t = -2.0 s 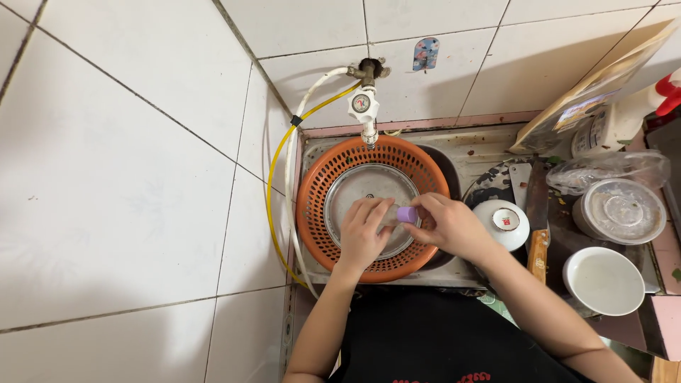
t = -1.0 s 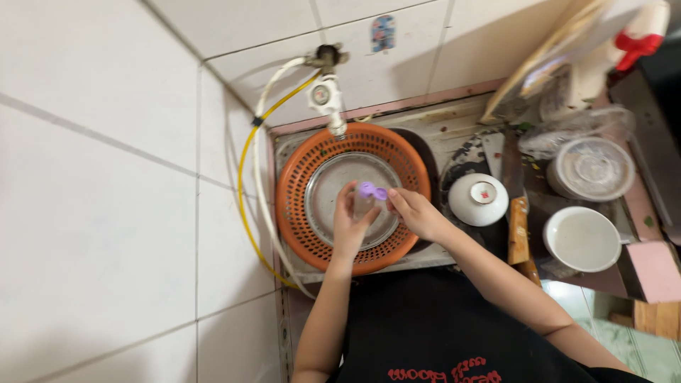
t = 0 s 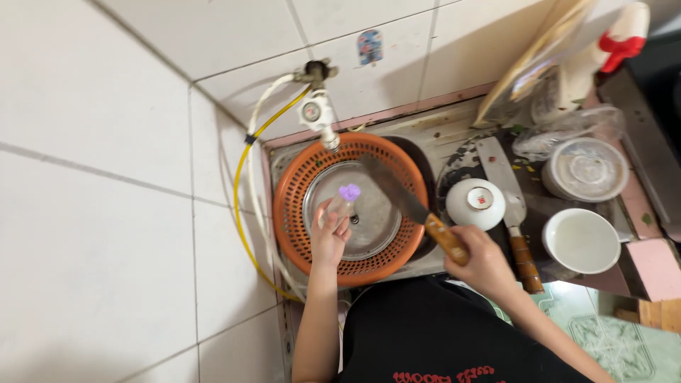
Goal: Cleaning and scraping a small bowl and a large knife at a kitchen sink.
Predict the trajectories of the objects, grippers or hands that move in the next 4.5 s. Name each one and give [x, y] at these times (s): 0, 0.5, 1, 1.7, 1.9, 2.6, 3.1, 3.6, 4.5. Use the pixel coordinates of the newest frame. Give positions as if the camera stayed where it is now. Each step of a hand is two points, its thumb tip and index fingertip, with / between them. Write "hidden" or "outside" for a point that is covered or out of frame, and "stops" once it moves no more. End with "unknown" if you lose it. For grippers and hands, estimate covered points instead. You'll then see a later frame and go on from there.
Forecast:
small clear bottle with purple cap: [340, 204] [318, 205] [336, 203] [332, 194] [320, 192] [334, 202] [329, 209] stops
dark-bladed knife with light wooden handle: [417, 211] [382, 224] [384, 223] [388, 225] [395, 222] [407, 212] [399, 214] [400, 212] [405, 213]
left hand: [329, 215]/[332, 201] [316, 202]/[314, 203] [345, 199]/[341, 197] [338, 189]/[334, 188] [306, 183]/[317, 185] [326, 193]/[338, 193] [322, 202]/[335, 203] [335, 217]/[319, 189] [332, 213]/[315, 195]
right hand: [448, 257]/[451, 231] [419, 259]/[418, 236] [422, 260]/[420, 234] [424, 263]/[422, 237] [428, 262]/[427, 236] [438, 256]/[442, 231] [433, 259]/[436, 239] [435, 258]/[438, 239] [428, 258]/[433, 238]

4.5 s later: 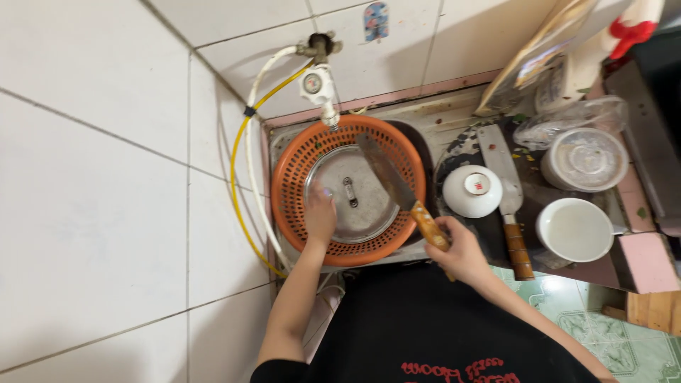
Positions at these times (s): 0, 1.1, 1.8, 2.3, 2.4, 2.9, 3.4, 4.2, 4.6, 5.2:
dark-bladed knife with light wooden handle: [406, 199] [426, 208] [446, 188] [449, 188] [454, 182] [440, 197] [447, 186] [442, 191] [456, 178] [450, 182]
small white bowl with red mark on base: [472, 190] [466, 188] [466, 186] [464, 185] stops
left hand: [332, 199]/[316, 180] [441, 235]/[439, 225] [433, 227]/[446, 197] [433, 232]/[448, 198] [438, 223]/[453, 190] [420, 238]/[438, 205] [431, 227]/[446, 195] [427, 231]/[443, 199] [441, 216]/[456, 187] [432, 224]/[448, 193]
right hand: [426, 246]/[433, 226] [461, 216]/[480, 177] [475, 210]/[481, 180] [473, 214]/[478, 181] [469, 216]/[477, 184] [454, 202]/[481, 172] [454, 207]/[483, 171] stops

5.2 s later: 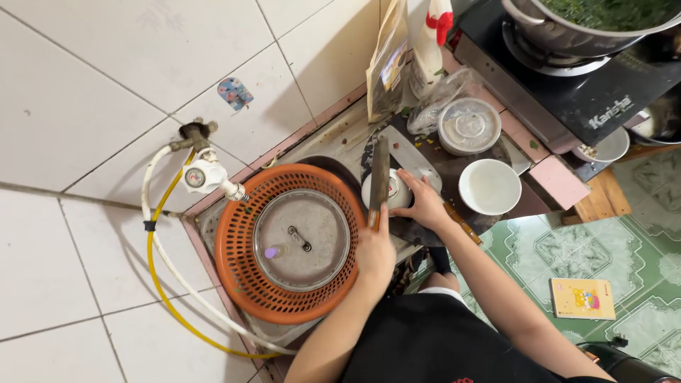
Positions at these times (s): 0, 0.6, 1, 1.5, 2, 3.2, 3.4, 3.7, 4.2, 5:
dark-bladed knife with light wooden handle: [378, 195] [376, 219] [378, 212] [350, 230] [387, 205] [387, 205] [389, 211] [387, 212] [385, 201] [386, 199]
left hand: [381, 239]/[381, 205] [377, 268]/[379, 230] [381, 258]/[382, 221] [355, 268]/[336, 250] [386, 249]/[387, 215] [390, 248]/[389, 214] [396, 260]/[391, 223] [392, 259]/[392, 226] [386, 244]/[387, 212] [383, 244]/[387, 212]
right hand: [391, 217]/[399, 173] [392, 217]/[399, 173] [391, 216]/[398, 173] [392, 216]/[398, 172] [395, 215]/[400, 172] [408, 216]/[392, 194] [407, 226]/[392, 204] [407, 230]/[392, 207] [409, 219]/[390, 191] [388, 214]/[406, 178]

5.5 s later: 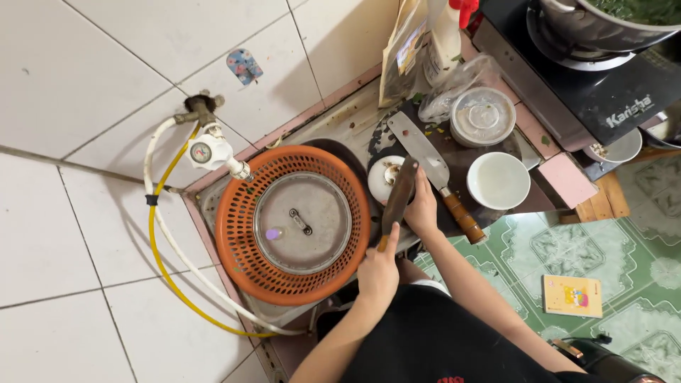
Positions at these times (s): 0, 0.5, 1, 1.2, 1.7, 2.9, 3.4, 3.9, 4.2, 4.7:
dark-bladed knife with light wooden handle: [393, 213] [397, 185] [391, 187] [388, 202] [389, 175] [384, 192] [382, 208] [391, 181] [386, 190] [393, 182]
left hand: [385, 252]/[393, 216] [389, 228]/[397, 194] [384, 229]/[392, 197] [383, 246]/[390, 211] [384, 217]/[392, 186] [387, 219]/[387, 199] [384, 225]/[386, 205] [393, 201]/[396, 184] [387, 205]/[391, 188] [395, 201]/[397, 185]

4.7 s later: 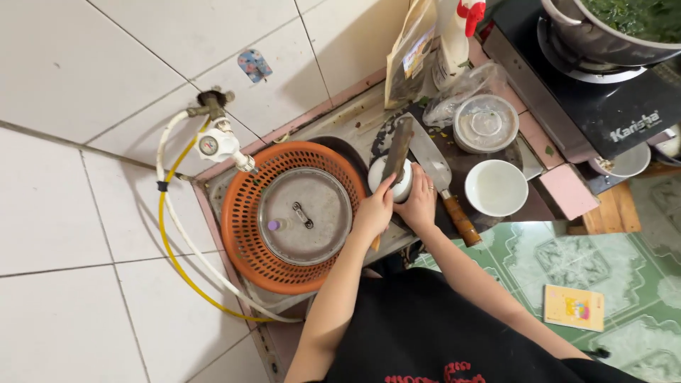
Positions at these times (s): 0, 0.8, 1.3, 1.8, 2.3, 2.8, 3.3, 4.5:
dark-bladed knife with light wooden handle: [389, 179] [388, 183] [384, 203] [384, 195] [358, 205] [385, 182] [378, 206] [378, 204]
left hand: [390, 198]/[393, 182] [386, 204]/[389, 187] [383, 220]/[387, 203] [384, 208]/[388, 192] [356, 243]/[338, 215] [378, 220]/[382, 189] [372, 238]/[375, 207] [370, 242]/[375, 209]

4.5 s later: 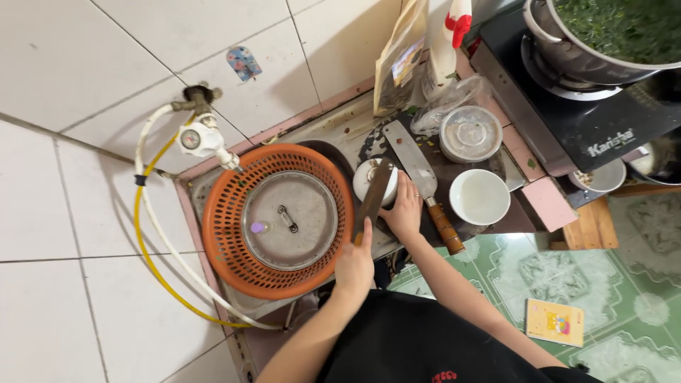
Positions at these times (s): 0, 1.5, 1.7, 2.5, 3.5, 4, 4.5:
dark-bladed knife with light wooden handle: [368, 212] [369, 212] [332, 227] [340, 164] [267, 238] [264, 221] [262, 212]
small white bowl with red mark on base: [377, 182] [378, 182] [378, 182] [380, 181] [288, 205] [269, 207] [269, 207]
white faucet knob: [194, 138] [194, 138] [194, 138] [194, 138] [194, 138] [223, 140] [243, 134]
left hand: [359, 249]/[364, 216] [360, 255]/[365, 221] [335, 256]/[327, 237] [362, 176]/[356, 175] [278, 268]/[270, 269] [273, 250]/[263, 249] [270, 238]/[256, 230]
right hand: [378, 207]/[404, 171] [396, 241]/[384, 208] [399, 228]/[410, 193] [402, 179]/[399, 182] [289, 191]/[307, 186] [208, 157]/[196, 142] [287, 226]/[258, 216]

